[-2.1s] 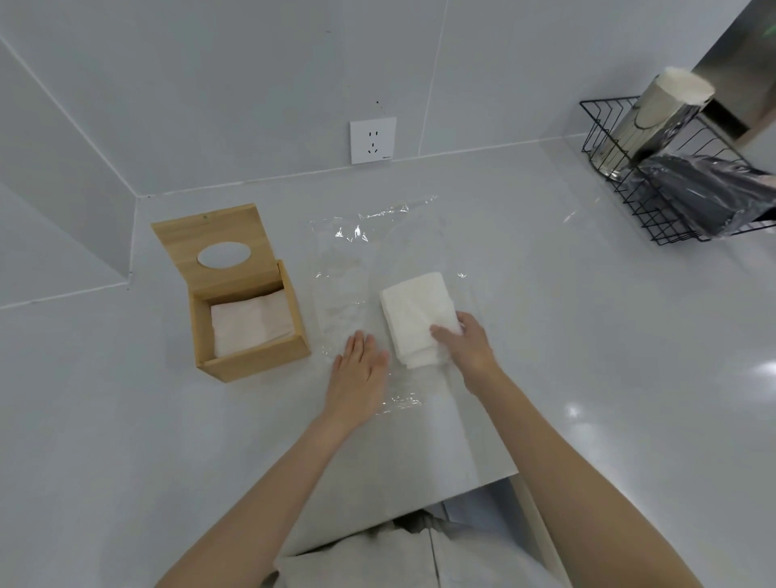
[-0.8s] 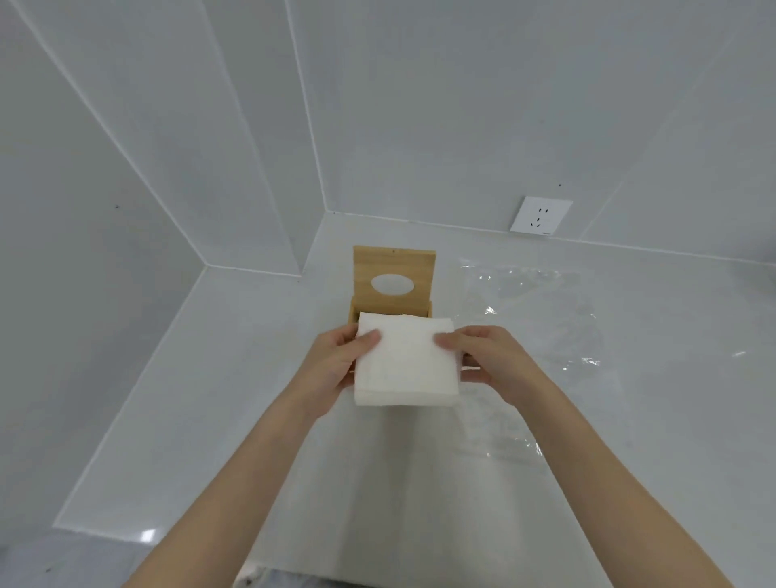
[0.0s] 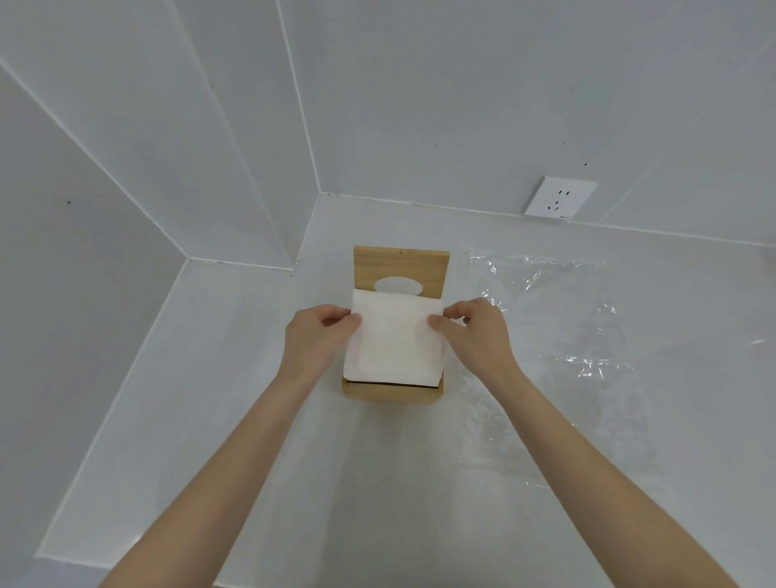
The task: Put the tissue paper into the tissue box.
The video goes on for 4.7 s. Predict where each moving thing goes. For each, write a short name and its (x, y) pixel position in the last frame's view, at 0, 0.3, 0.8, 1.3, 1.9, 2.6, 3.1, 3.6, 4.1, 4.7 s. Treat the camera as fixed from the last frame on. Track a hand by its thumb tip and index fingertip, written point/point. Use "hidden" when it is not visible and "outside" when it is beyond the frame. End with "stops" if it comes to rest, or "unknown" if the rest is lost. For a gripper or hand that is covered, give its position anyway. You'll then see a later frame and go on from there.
stack of white tissues: (395, 338) (395, 346) (397, 352) (395, 353) (393, 353) (395, 352) (395, 355) (399, 354) (399, 354) (395, 343)
left hand: (355, 314)/(357, 313) (363, 322)/(356, 323) (365, 329)/(357, 345) (357, 348)/(349, 345) (386, 364)/(377, 330) (365, 367)/(362, 334) (347, 372)/(354, 335) (388, 371)/(384, 324) (380, 359)/(380, 331) (394, 354)/(392, 357)
right hand: (432, 315)/(438, 315) (429, 318)/(437, 315) (425, 351)/(430, 353) (428, 349)/(435, 357) (421, 394)/(417, 345) (428, 363)/(436, 331) (444, 363)/(440, 335) (409, 366)/(416, 317) (424, 352)/(427, 325) (402, 373)/(397, 361)

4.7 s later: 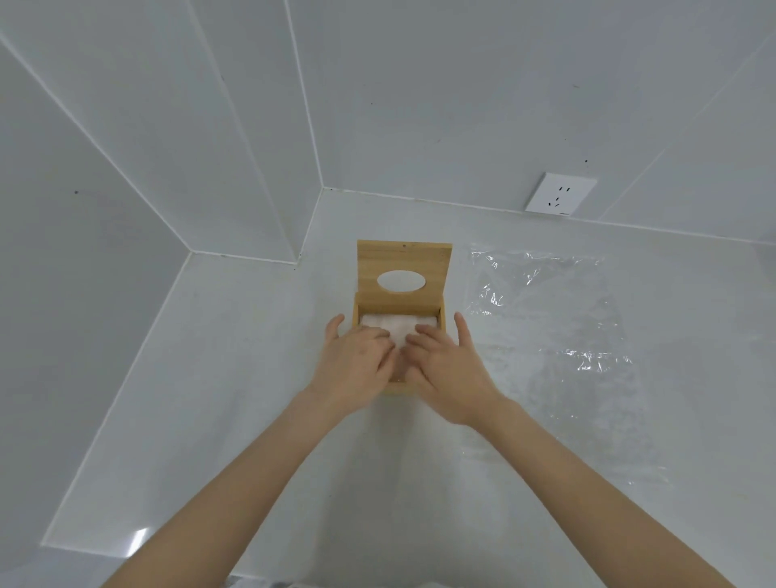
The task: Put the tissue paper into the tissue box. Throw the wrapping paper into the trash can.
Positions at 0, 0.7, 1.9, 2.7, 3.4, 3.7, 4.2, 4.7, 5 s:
wooden tissue box lid with oval slot: (401, 280) (400, 290) (400, 339) stops
clear plastic wrapper: (558, 355) (558, 355) (558, 355) (558, 355) (560, 360) (585, 344) (582, 362) (588, 372) (567, 362)
left hand: (399, 344)/(396, 348) (366, 272)/(382, 266) (372, 400)/(378, 388) (487, 361)/(478, 334) (476, 339)/(461, 306) (493, 310)/(494, 284) (488, 312)/(488, 295) (537, 336)/(546, 340) (520, 266)/(539, 285)
right hand: (407, 363)/(401, 353) (443, 272)/(425, 260) (425, 403)/(412, 397) (640, 360)/(635, 349) (630, 360)/(627, 358) (670, 346)/(667, 344) (673, 356)/(671, 329) (643, 362)/(637, 329) (635, 361)/(623, 361)

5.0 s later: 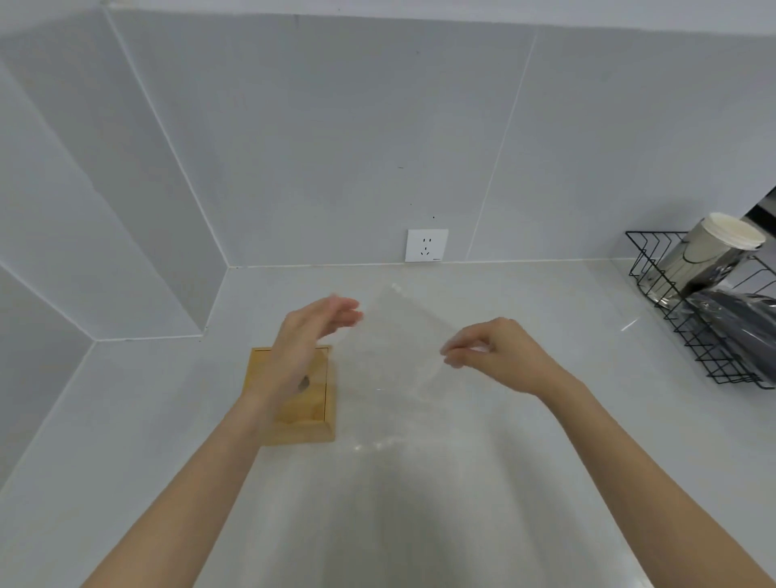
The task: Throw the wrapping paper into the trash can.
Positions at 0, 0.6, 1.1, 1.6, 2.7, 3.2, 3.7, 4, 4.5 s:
clear plastic wrapper: (398, 364) (419, 369) (408, 375) (401, 393) (245, 562) outside outside outside outside
left hand: (338, 293)/(362, 306) (384, 339)/(395, 344) (364, 373)/(377, 351) (336, 367)/(341, 380) outside/(188, 559) outside outside outside outside
right hand: (452, 354)/(444, 356) (451, 347)/(441, 343) (456, 367)/(440, 354) (460, 359)/(460, 369) (292, 560)/(290, 476) outside outside outside outside

